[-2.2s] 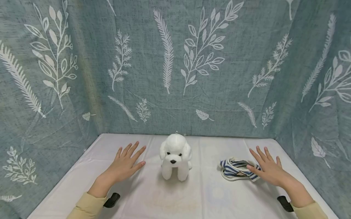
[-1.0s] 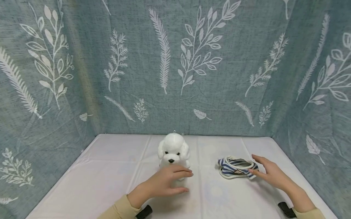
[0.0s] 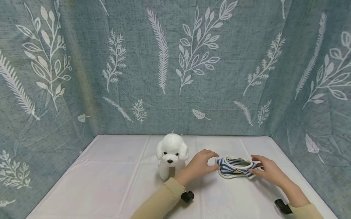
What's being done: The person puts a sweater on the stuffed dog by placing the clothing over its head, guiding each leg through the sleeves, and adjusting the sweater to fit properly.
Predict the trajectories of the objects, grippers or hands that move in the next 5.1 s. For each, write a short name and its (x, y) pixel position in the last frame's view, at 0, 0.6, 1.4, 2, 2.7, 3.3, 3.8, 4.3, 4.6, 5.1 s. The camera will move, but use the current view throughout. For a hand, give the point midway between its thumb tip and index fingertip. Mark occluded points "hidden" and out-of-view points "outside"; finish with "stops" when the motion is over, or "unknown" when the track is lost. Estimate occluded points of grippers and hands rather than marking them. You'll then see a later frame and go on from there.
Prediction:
blue and white striped sweater: (236, 167) (236, 168) (237, 167) (235, 158) (209, 146) (186, 141) (173, 140) (172, 141) (172, 143) (172, 147)
left hand: (211, 160) (213, 158) (212, 162) (211, 154) (183, 139) (161, 132) (151, 130) (149, 130) (150, 133) (150, 140)
right hand: (240, 162) (240, 165) (240, 160) (241, 148) (221, 138) (198, 133) (184, 131) (181, 131) (181, 134) (181, 140)

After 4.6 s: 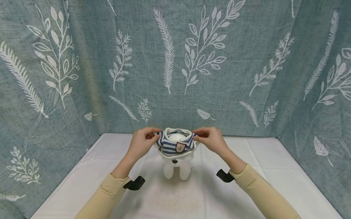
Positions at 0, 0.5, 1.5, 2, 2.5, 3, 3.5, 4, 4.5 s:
blue and white striped sweater: (177, 143) (177, 147) (177, 146) (177, 146) (177, 147) (177, 150) (177, 155) (177, 158) (178, 160)
left hand: (155, 132) (155, 140) (151, 153) (157, 154) (157, 153) (155, 157) (152, 162) (151, 165) (157, 164)
right hand: (186, 134) (186, 140) (189, 155) (182, 154) (184, 155) (186, 159) (187, 163) stops

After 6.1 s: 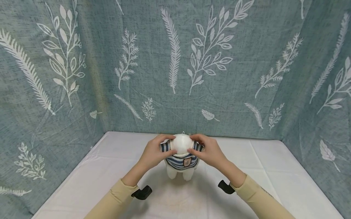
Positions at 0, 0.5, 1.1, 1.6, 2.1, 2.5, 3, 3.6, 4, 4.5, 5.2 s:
left hand: (170, 143) (169, 145) (169, 148) (169, 151) (169, 152) (169, 150) (169, 139) (173, 140) stops
right hand: (181, 142) (182, 144) (183, 147) (183, 150) (183, 150) (183, 149) (187, 144) (180, 168) (176, 167) (174, 165) (175, 169)

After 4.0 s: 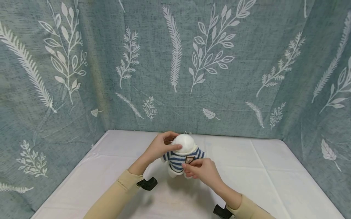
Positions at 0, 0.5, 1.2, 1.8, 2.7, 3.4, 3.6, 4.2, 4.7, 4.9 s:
blue and white striped sweater: (182, 161) (181, 162) (182, 163) (181, 166) (181, 168) stops
right hand: (177, 165) (175, 164) (176, 167) (175, 172) (175, 175) (176, 178) (176, 177) (182, 169) (193, 152) (194, 149)

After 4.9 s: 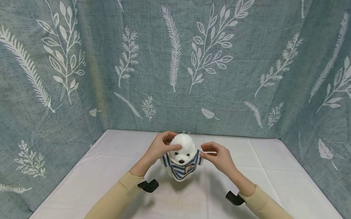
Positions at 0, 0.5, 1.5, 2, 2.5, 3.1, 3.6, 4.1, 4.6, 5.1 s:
left hand: (174, 140) (173, 140) (173, 141) (174, 141) (173, 140) (163, 141) (161, 150) (161, 153) stops
right hand: (193, 149) (190, 152) (190, 157) (189, 159) (189, 156) (185, 137) (175, 138) (176, 138) (176, 139) (183, 138)

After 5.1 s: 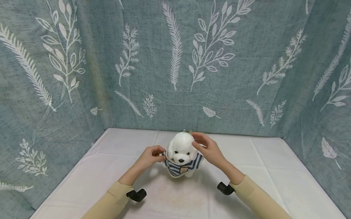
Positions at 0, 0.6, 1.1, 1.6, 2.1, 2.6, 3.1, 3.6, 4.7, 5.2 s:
blue and white striped sweater: (181, 168) (182, 167) (181, 165) (182, 165) (182, 165) (182, 165) (191, 168) (190, 164) (187, 158) (189, 159)
white stuffed dog: (182, 155) (182, 154) (182, 154) (182, 154) (182, 154) (183, 154) (190, 158) (190, 155) (189, 154) (190, 163)
left hand: (161, 154) (159, 152) (158, 154) (156, 142) (166, 143) (169, 144) (172, 142) (170, 138) (173, 137) (176, 139)
right hand: (185, 137) (192, 153) (192, 155) (197, 145) (189, 144) (187, 144) (192, 143) (190, 142) (191, 149) (193, 154)

